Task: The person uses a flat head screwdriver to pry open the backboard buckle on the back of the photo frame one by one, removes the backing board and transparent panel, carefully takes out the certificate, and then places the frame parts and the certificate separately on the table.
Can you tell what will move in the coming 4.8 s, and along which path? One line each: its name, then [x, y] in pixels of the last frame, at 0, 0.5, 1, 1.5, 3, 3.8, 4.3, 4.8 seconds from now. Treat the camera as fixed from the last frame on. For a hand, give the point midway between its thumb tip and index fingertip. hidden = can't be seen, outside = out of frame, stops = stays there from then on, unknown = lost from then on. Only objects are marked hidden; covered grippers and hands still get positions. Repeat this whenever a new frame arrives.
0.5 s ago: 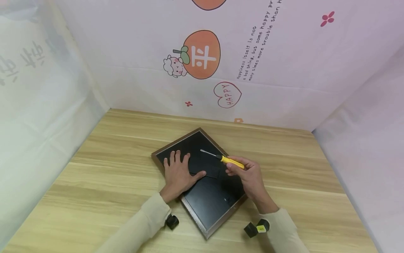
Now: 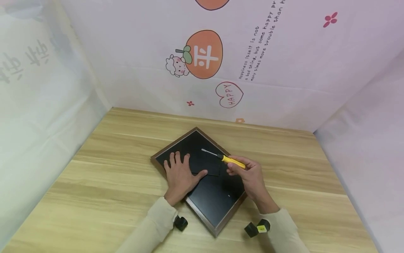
brown wooden photo frame: [204, 179] [204, 178] [203, 176] [205, 173] [207, 170] stops
black backing board with stand: [204, 179] [204, 178] [203, 175] [205, 172] [207, 169] stops
yellow-handled flat head screwdriver: [225, 159] [225, 159] [223, 158] [224, 158] [225, 158] [221, 156] [218, 155] [209, 158]
left hand: [201, 162] [201, 162] [200, 162] [201, 163] [202, 165] [193, 160] [171, 146] [167, 149]
right hand: [231, 161] [231, 161] [231, 160] [231, 160] [232, 159] [228, 158] [226, 157] [217, 159]

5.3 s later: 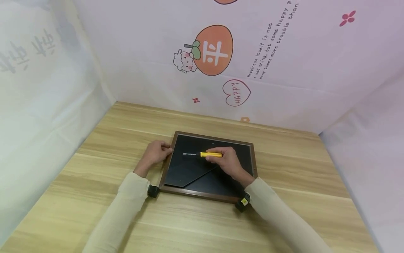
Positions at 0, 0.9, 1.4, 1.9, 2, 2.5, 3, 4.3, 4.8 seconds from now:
yellow-handled flat head screwdriver: [203, 155] [194, 153] [193, 153] [192, 153] [192, 154] [191, 152] [183, 147] [185, 150] [178, 144]
right hand: [210, 156] [202, 154] [201, 154] [200, 155] [199, 155] [197, 153] [186, 146] [188, 149] [178, 145]

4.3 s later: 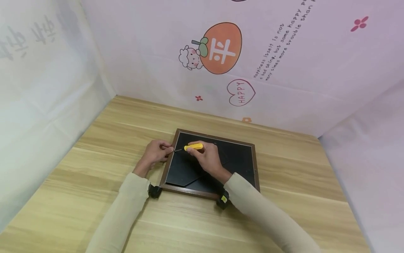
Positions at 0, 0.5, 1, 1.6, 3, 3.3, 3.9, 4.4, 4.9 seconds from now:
yellow-handled flat head screwdriver: [187, 148] [181, 143] [182, 141] [191, 149] [267, 163] [281, 170] [295, 182] [301, 186] [306, 190]
right hand: [191, 148] [181, 143] [182, 142] [196, 149] [274, 166] [288, 174] [300, 186] [307, 191] [312, 195]

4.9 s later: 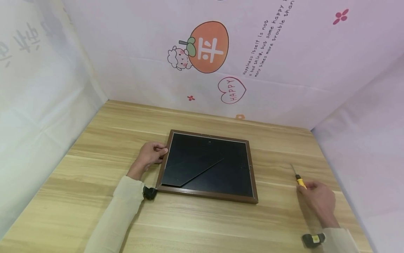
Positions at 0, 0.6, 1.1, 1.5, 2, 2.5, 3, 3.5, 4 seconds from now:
right hand: [306, 187] [306, 188] [305, 187] [311, 182] [272, 163] [223, 161] [215, 161] stops

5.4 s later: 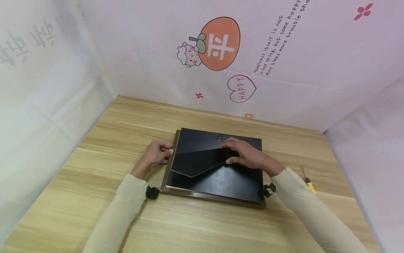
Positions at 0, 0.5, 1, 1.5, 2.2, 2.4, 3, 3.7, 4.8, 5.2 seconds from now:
black backing board with stand: [218, 164] [221, 165] [223, 161] [215, 167] [208, 174] [208, 174] [207, 176] stops
right hand: [226, 155] [230, 153] [233, 150] [227, 155] [220, 165] [219, 165] [216, 168] [225, 160] [244, 162] [241, 164]

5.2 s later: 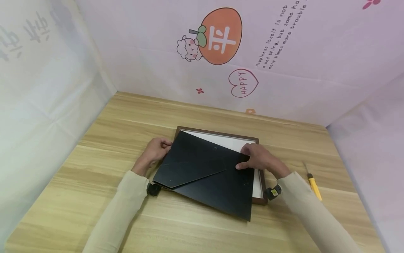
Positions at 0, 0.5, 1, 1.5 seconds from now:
black backing board with stand: [208, 174] [206, 174] [208, 176] [222, 177]
right hand: [243, 160] [243, 163] [247, 163] [264, 163]

